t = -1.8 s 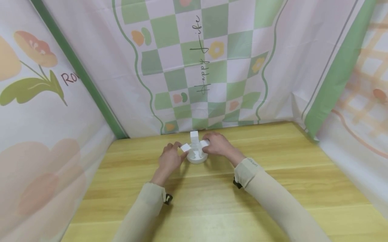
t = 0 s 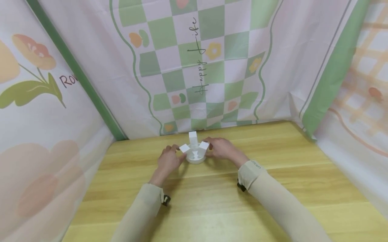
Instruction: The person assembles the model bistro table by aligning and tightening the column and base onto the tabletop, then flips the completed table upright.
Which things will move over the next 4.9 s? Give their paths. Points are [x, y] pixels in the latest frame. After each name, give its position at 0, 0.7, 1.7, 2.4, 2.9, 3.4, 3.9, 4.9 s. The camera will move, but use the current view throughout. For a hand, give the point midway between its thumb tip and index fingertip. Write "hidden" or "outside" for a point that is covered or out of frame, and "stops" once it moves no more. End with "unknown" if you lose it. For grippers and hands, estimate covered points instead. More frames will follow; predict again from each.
white round tabletop with attached legs: [196, 157] [195, 157] [195, 154] [194, 148] [192, 144] [194, 142] stops
white square table leg: [203, 148] [203, 148] [202, 145] [201, 136] [200, 133] [202, 131] [204, 130] hidden
left hand: [191, 151] [193, 155] [193, 155] [193, 149] [191, 146] [192, 144] stops
right hand: [212, 148] [215, 154] [214, 153] [211, 147] [210, 141] [213, 143] [215, 141] [216, 141]

